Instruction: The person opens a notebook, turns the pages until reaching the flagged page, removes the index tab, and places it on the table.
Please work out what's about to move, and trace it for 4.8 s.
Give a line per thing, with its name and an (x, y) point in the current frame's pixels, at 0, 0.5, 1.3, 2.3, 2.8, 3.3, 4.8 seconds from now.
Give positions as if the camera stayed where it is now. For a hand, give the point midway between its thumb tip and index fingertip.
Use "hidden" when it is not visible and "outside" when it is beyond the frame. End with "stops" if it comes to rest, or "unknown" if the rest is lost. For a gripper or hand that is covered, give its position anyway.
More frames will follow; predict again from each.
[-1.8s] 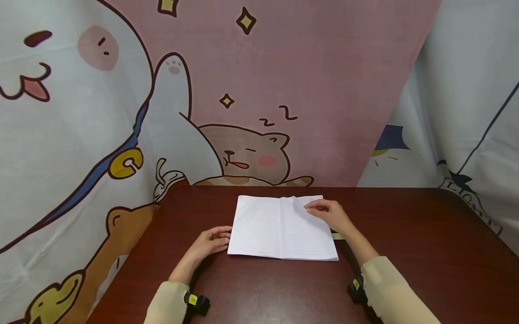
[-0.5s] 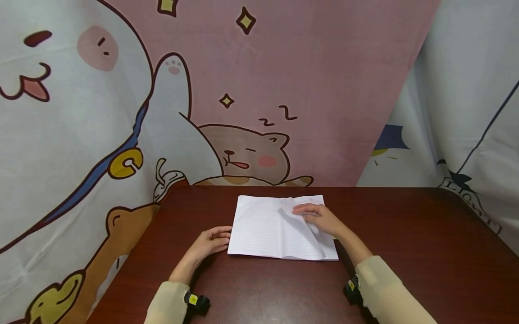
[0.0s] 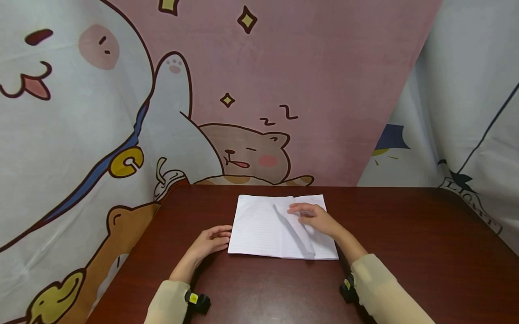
right hand: (299, 217) (296, 216) (293, 214) (288, 216) (283, 220) (279, 225) (280, 220)

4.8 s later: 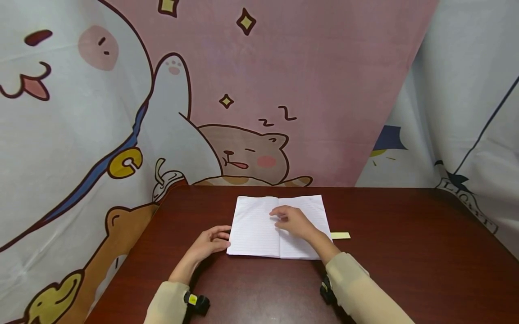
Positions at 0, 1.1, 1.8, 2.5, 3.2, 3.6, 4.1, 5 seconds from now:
right hand: (279, 220) (288, 215) (294, 211) (301, 207) (310, 203) (315, 202) (321, 201) (325, 204)

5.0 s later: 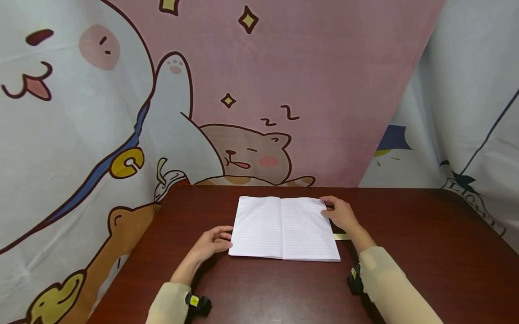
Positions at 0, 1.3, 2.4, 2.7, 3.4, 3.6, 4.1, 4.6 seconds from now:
right hand: (327, 205) (327, 206) (327, 207) (328, 205) (327, 200) (324, 202) (311, 211) (311, 213)

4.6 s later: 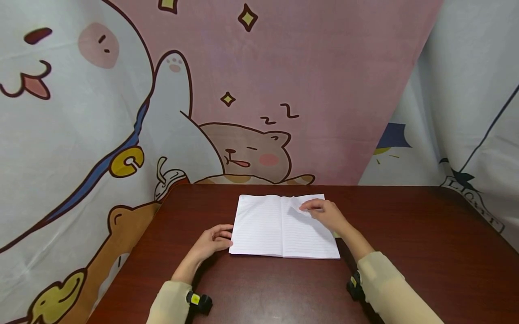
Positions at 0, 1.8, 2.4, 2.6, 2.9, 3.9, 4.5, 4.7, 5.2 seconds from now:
right hand: (311, 211) (299, 217) (295, 217) (294, 217) (293, 217) (288, 218) (282, 222) (281, 224) (280, 226)

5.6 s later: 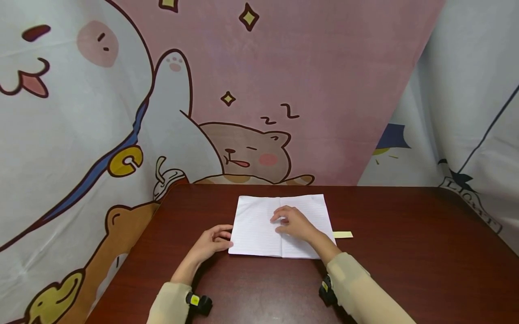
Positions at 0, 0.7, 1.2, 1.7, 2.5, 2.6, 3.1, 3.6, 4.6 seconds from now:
right hand: (279, 227) (292, 218) (306, 214) (316, 211) (325, 207) (325, 207) (325, 205) (326, 209) (331, 201)

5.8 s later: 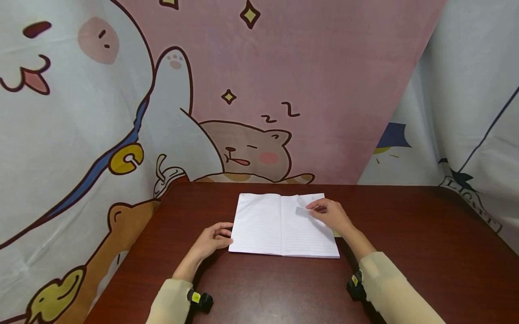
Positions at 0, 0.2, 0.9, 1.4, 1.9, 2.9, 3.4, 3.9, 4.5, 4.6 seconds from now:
right hand: (315, 211) (313, 211) (311, 212) (308, 213) (305, 213) (299, 215) (295, 216) (291, 216) (286, 218) (284, 219)

